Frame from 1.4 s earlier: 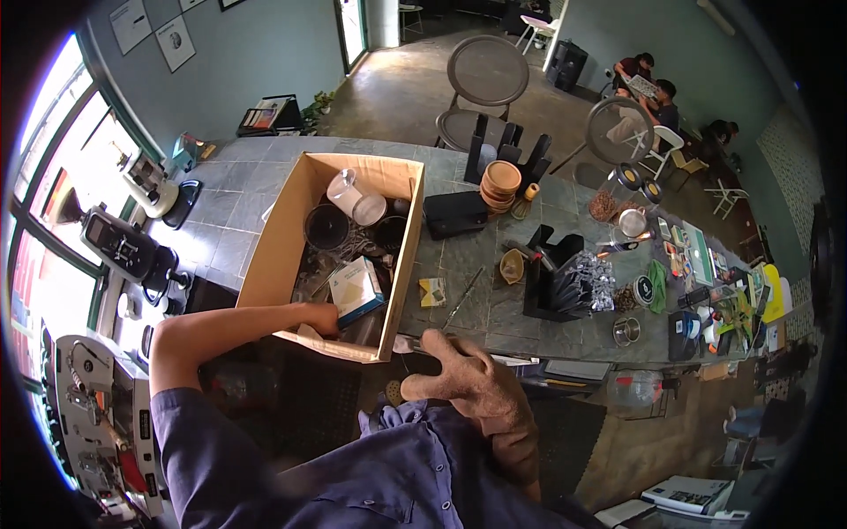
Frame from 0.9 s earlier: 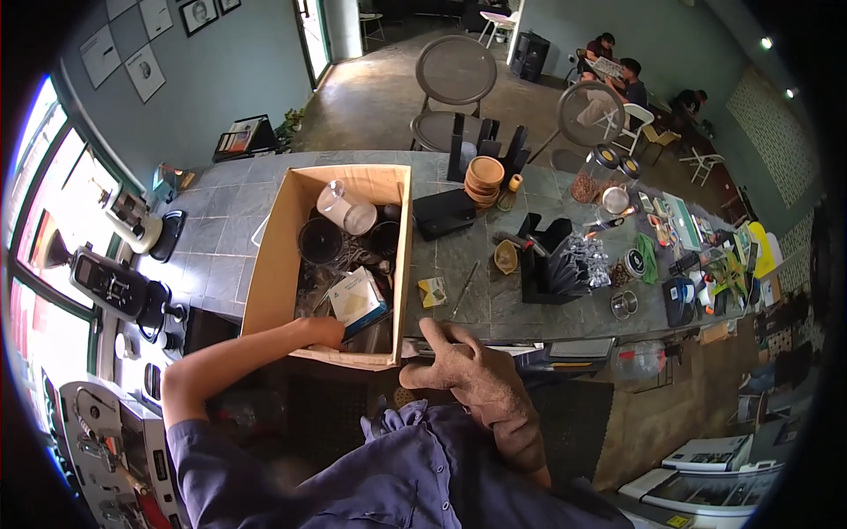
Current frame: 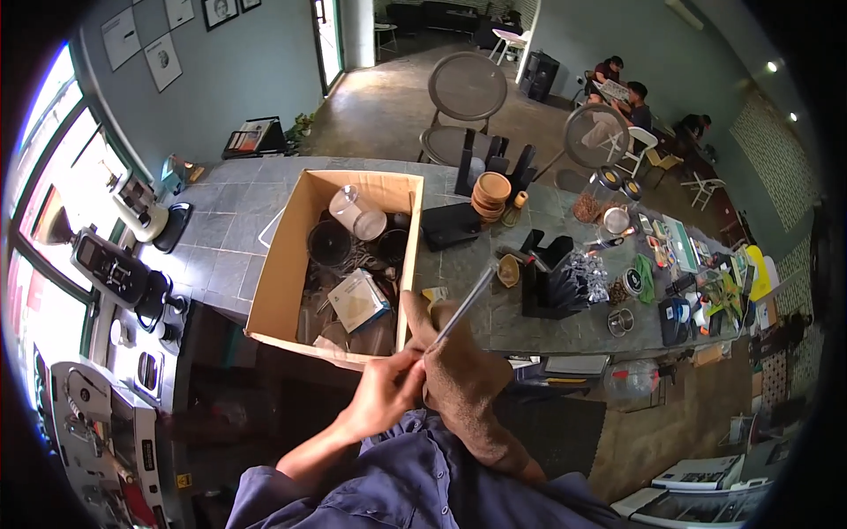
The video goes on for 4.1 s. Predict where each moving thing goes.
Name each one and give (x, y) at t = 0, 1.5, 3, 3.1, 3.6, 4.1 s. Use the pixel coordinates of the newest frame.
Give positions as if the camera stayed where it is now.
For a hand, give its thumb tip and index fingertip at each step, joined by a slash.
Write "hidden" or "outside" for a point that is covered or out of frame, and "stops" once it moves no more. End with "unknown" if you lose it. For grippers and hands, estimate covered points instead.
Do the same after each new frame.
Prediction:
brown towel: (463, 380) (479, 373) (596, 364) (598, 362) (581, 356) (528, 364)
plastic-wrapped black straw: (459, 315) (452, 334) (569, 283) (567, 293) hidden hidden
left hand: (421, 359)/(429, 364) (428, 389)/(435, 398) (565, 289)/(566, 285) (564, 295)/(564, 289) (528, 317)/(525, 297) (361, 263)/(356, 256)
right hand: (430, 355)/(418, 316) (464, 341)/(457, 330) (561, 362)/(561, 344) (566, 361)/(566, 343) (547, 362)/(544, 349) (489, 379)/(471, 375)

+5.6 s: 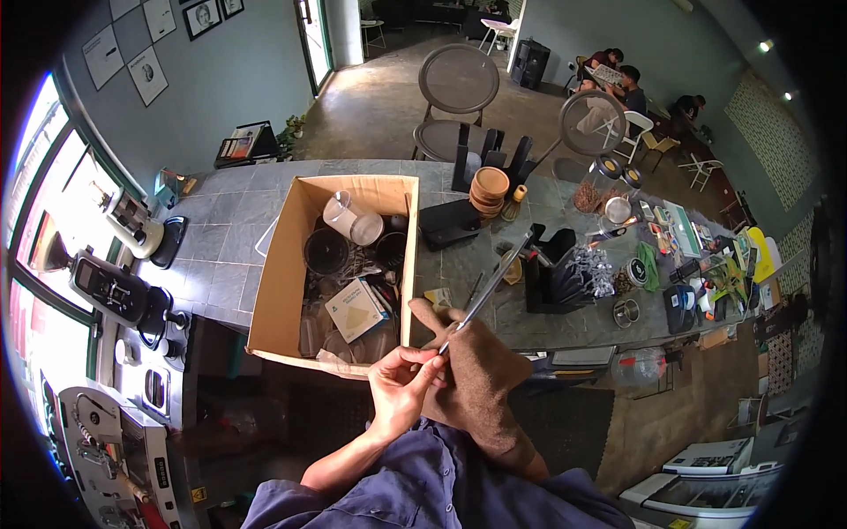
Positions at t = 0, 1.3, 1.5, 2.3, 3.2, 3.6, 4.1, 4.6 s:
brown towel: (476, 381) (529, 380) (548, 373) (610, 361) (557, 371) (522, 391) (505, 403) (501, 401)
plastic-wrapped black straw: (484, 295) (489, 357) (513, 335) (563, 285) hidden hidden hidden hidden
left hand: (436, 359)/(435, 357) (478, 363)/(467, 350) (519, 346)/(515, 342) (561, 289)/(559, 285) (326, 288)/(321, 282) (317, 304)/(315, 288) (327, 289)/(323, 281) (317, 310)/(312, 313)
right hand: (437, 368)/(438, 328) (503, 356)/(513, 336) (512, 361)/(525, 347) (580, 346)/(596, 349) (506, 375)/(514, 367) (467, 388)/(475, 380) (459, 390)/(459, 379) (463, 384)/(461, 376)

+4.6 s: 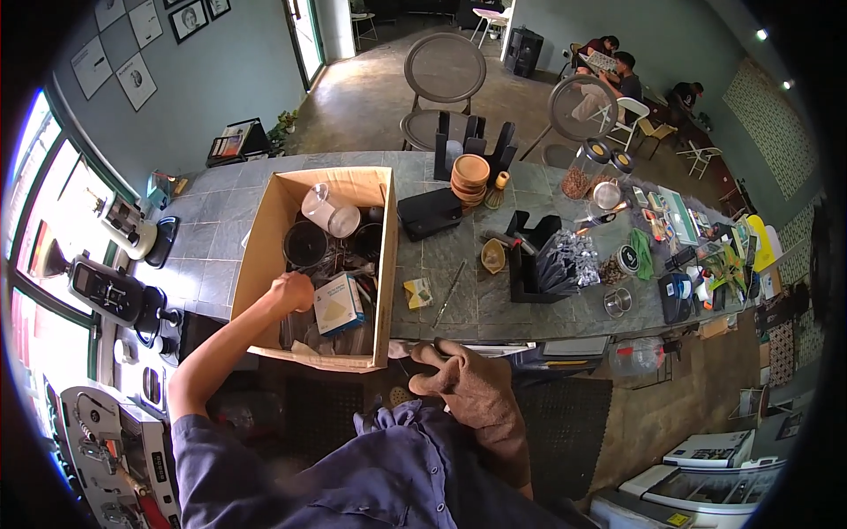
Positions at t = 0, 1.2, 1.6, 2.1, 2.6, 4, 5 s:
brown towel: (476, 394) (466, 393) (447, 383) (482, 359) (478, 359) (576, 380) (530, 371)
plastic-wrapped black straw: hidden (338, 262) (446, 304) (451, 334) (453, 332) (550, 275) hidden
left hand: (299, 302)/(295, 306) (318, 310)/(324, 330) (403, 365)/(413, 360) (416, 388)/(418, 400) (424, 389)/(424, 398) (544, 280)/(546, 271) (343, 301)/(334, 301)
right hand: (438, 376)/(435, 368) (416, 374)/(417, 344) (400, 352)/(393, 313) (432, 319)/(447, 315) (469, 332)/(481, 319) (542, 372)/(550, 349) (476, 375)/(452, 372)

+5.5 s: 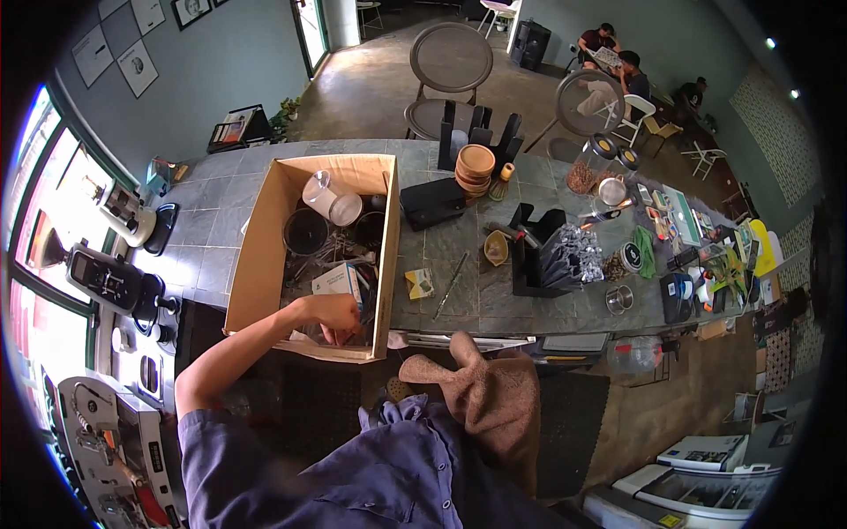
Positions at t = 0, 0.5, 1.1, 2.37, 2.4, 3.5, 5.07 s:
brown towel: (490, 397) (455, 382) (454, 354) (529, 389) (535, 392) (574, 372) (461, 397)
plastic-wrapped black straw: hidden (417, 304) (429, 336) (482, 340) (489, 337) hidden hidden
left hand: (361, 328)/(350, 339) (379, 348)/(380, 352) (400, 381)/(404, 396) (465, 314)/(463, 312) (468, 307)/(466, 307) (545, 283)/(546, 266) (354, 327)/(340, 332)
right hand: (452, 380)/(449, 355) (421, 341)/(437, 333) (426, 338)/(437, 310) (506, 359)/(507, 354) (512, 362)/(513, 357) (550, 363)/(558, 342) (385, 404)/(430, 355)

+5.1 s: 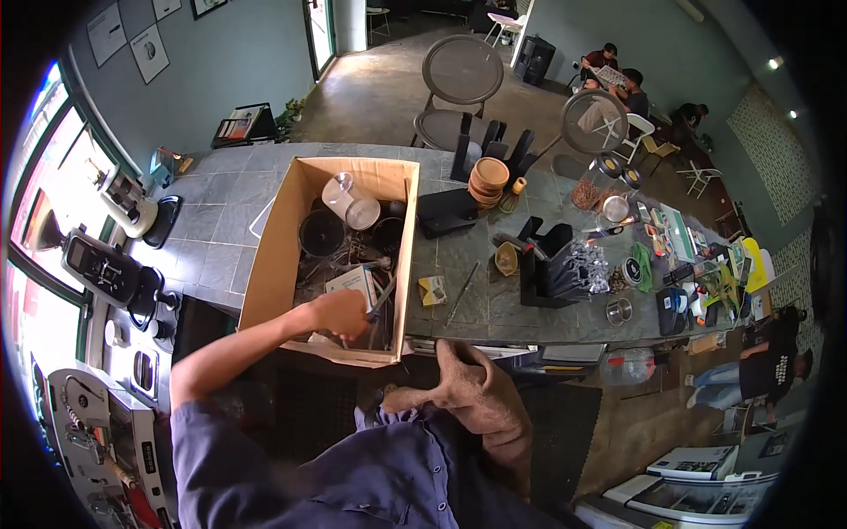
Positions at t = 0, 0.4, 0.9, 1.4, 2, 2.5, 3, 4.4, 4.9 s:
brown towel: (479, 399) (457, 382) (480, 366) (520, 335) (514, 375) (564, 386) (622, 372) (536, 370) (489, 391)
plastic-wrapped black straw: (381, 299) (447, 292) (465, 319) (464, 329) (462, 342) (538, 318) (569, 279) hidden hidden
left hand: (367, 332)/(352, 337) (402, 369)/(404, 365) (426, 388)/(422, 384) (429, 396)/(426, 395) (465, 352)/(455, 337) (524, 289)/(523, 290) (556, 271)/(556, 267) (314, 284)/(309, 280) (318, 270)/(317, 271)
right hand: (407, 407)/(447, 360) (425, 350)/(440, 314) (449, 362)/(463, 332) (490, 332)/(502, 310) (472, 332)/(494, 330) (549, 356)/(554, 345) (607, 333)/(612, 330) (496, 348)/(486, 328) (457, 359)/(449, 343)

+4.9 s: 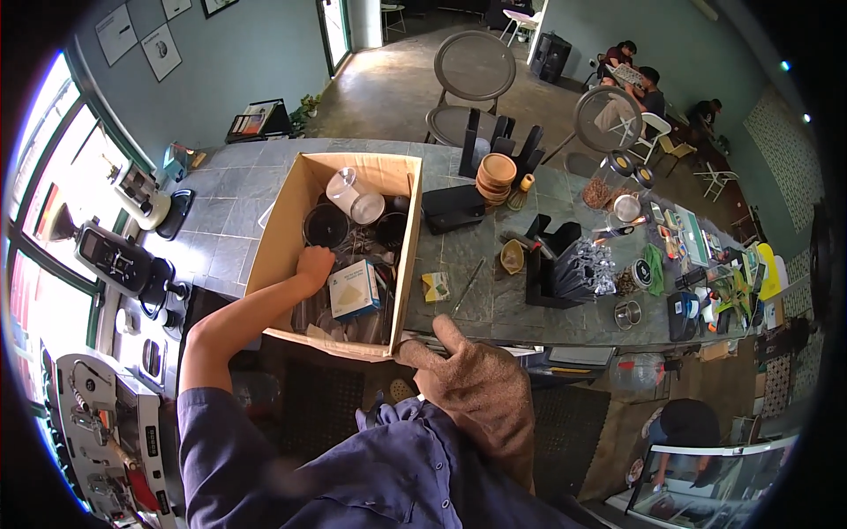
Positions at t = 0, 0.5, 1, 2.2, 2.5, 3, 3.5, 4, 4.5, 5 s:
brown towel: (482, 391) (482, 388) (445, 368) (489, 351) (487, 355) (465, 367) (477, 359) (480, 364) (480, 366) (472, 361)
pair of plastic-wrapped black straws: hidden (322, 272) (404, 277) (468, 321) (470, 305) (430, 307) (434, 298) (440, 300) (444, 299) (438, 284)
left hand: (323, 263)/(323, 264) (297, 300)/(290, 298) (368, 345)/(368, 347) (423, 366)/(422, 382) (423, 355)/(426, 373) (425, 326)/(416, 304) (427, 318)/(422, 312) (425, 317)/(423, 311) (432, 319)/(430, 308) (431, 304)/(428, 293)
right hand: (451, 357)/(443, 340) (440, 361)/(434, 347) (418, 329)/(428, 318) (459, 312)/(460, 308) (464, 315)/(475, 308) (437, 342)/(450, 327) (449, 330)/(468, 315) (452, 342)/(465, 331) (446, 342)/(460, 328) (455, 336)/(472, 311)

